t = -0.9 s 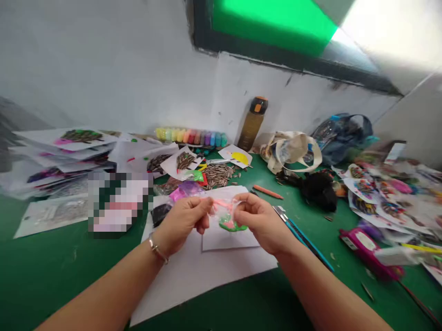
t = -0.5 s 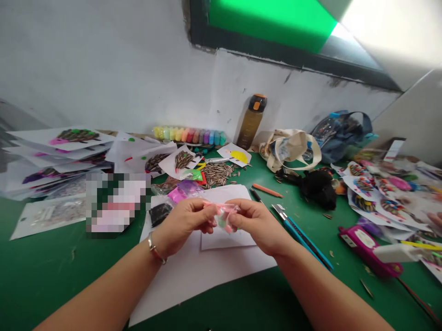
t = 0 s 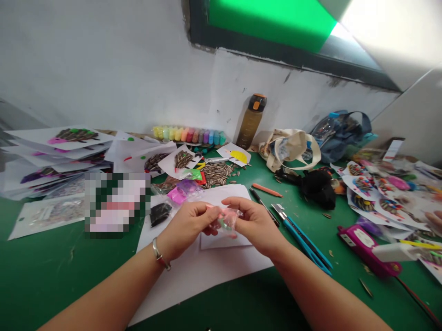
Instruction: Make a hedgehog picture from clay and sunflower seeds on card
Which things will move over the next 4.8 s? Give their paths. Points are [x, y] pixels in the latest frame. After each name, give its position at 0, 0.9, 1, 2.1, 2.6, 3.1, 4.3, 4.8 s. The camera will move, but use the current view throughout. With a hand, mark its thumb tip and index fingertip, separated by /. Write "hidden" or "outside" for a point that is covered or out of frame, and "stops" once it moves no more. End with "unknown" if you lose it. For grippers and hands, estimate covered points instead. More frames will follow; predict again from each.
small clear bag of peach-pink clay: [227, 221] [230, 225] [230, 225] [223, 222] [212, 201] [198, 190] [195, 195] [195, 195]
piece of peach-pink clay: [224, 213] [226, 217] [227, 218] [227, 216] [230, 202] [235, 203] [225, 216] [224, 212]
left hand: [224, 209]/[220, 225] [226, 208]/[222, 231] [227, 209]/[222, 233] [220, 203]/[214, 222] [202, 188]/[203, 201] [191, 180]/[190, 193] [229, 215]/[230, 219] [226, 211]/[223, 218]
right hand: [223, 218]/[221, 206] [227, 222]/[224, 221] [225, 221]/[225, 222] [225, 218]/[225, 212] [236, 204]/[233, 202] [240, 208]/[234, 193] [221, 218]/[222, 202] [227, 209]/[222, 206]

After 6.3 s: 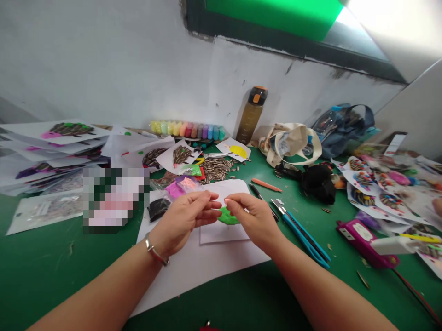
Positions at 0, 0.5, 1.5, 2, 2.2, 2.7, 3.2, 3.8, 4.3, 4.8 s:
piece of peach-pink clay: [225, 203] [224, 205] [222, 208] [218, 211] [212, 215] stops
left hand: [213, 190]/[217, 196] [214, 191]/[217, 202] [226, 206]/[227, 210] [209, 194]/[210, 199] [209, 203]/[214, 205] [212, 219]/[214, 224] [213, 219]/[212, 225] [211, 220]/[212, 225] [212, 225]/[214, 227] [211, 224]/[214, 226]
right hand: [228, 201]/[225, 206] [227, 203]/[223, 198] [225, 202]/[221, 199] [223, 211]/[218, 210] [217, 215]/[212, 217] [222, 216]/[213, 214] [227, 222]/[217, 221] [229, 224]/[215, 219] [224, 227]/[214, 220] [223, 228]/[214, 220]

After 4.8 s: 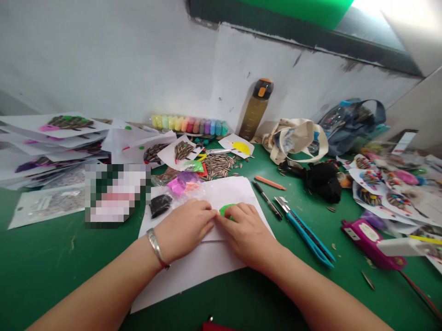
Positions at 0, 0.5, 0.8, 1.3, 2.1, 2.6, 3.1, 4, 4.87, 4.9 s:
left hand: [214, 222]/[216, 224] [215, 223]/[215, 223] [215, 223]/[213, 226] [210, 218]/[212, 223] [209, 217]/[214, 222] [210, 219]/[213, 224] [210, 220]/[217, 223] [202, 211]/[213, 218] stops
right hand: [225, 226]/[216, 218] [231, 225]/[218, 216] [228, 223]/[217, 217] [228, 222]/[213, 215] [225, 226]/[214, 218] [229, 226]/[214, 221] [236, 220]/[216, 214] [226, 219]/[209, 213] [237, 221]/[214, 210] [238, 221]/[215, 207]

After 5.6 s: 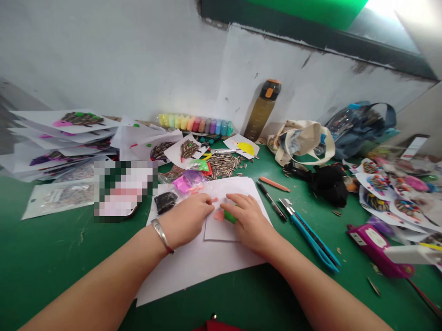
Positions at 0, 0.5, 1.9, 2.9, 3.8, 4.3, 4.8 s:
left hand: [206, 212]/[217, 219] [205, 212]/[219, 220] [205, 216]/[220, 215] [204, 217]/[220, 216] [206, 217]/[220, 216] [205, 223]/[223, 217] [203, 217]/[219, 217]
right hand: [242, 220]/[219, 210] [237, 220]/[213, 208] [241, 229]/[221, 221] [243, 228]/[220, 222] [243, 225]/[220, 216] [243, 226]/[220, 218] [239, 224]/[219, 217]

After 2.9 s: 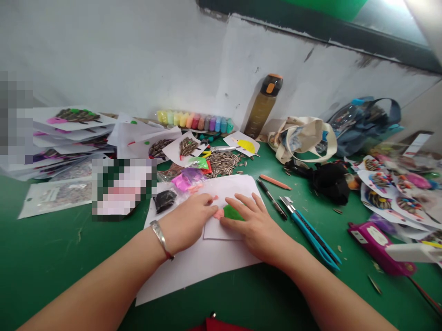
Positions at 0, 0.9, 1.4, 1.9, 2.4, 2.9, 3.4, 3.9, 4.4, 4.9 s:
right hand: [243, 226]/[219, 220] [243, 223]/[220, 214] [243, 224]/[220, 216] [239, 222]/[219, 216] [239, 221]/[217, 213] [242, 219]/[220, 211] [246, 219]/[221, 207] [234, 228]/[222, 219] [233, 232]/[223, 224] [236, 232]/[223, 222]

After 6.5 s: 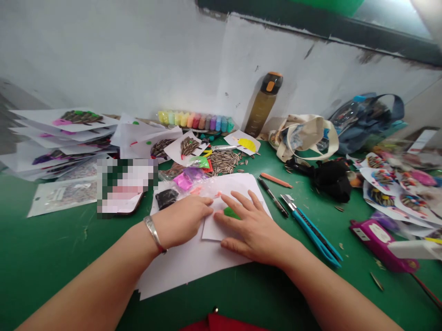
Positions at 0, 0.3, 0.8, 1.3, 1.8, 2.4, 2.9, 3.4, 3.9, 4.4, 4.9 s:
sunflower seed: hidden hidden hidden hidden hidden hidden hidden [238, 185] [242, 200] [244, 202] [246, 203]
left hand: [203, 215]/[215, 221] [205, 213]/[217, 220] [203, 213]/[216, 218] [215, 211]/[219, 216] [212, 221]/[217, 224] [205, 212]/[212, 209] [201, 211]/[210, 203] [200, 211]/[210, 204] [207, 212]/[214, 206] [225, 239]/[229, 216] [225, 240]/[230, 218]
right hand: [223, 243]/[216, 216] [226, 236]/[220, 212] [227, 238]/[218, 213] [253, 204]/[244, 192] [224, 218]/[219, 214] [244, 192]/[235, 184] [246, 169]/[242, 173] [246, 184]/[240, 188] [248, 201]/[243, 202] [249, 203]/[244, 205] [251, 204]/[247, 207]

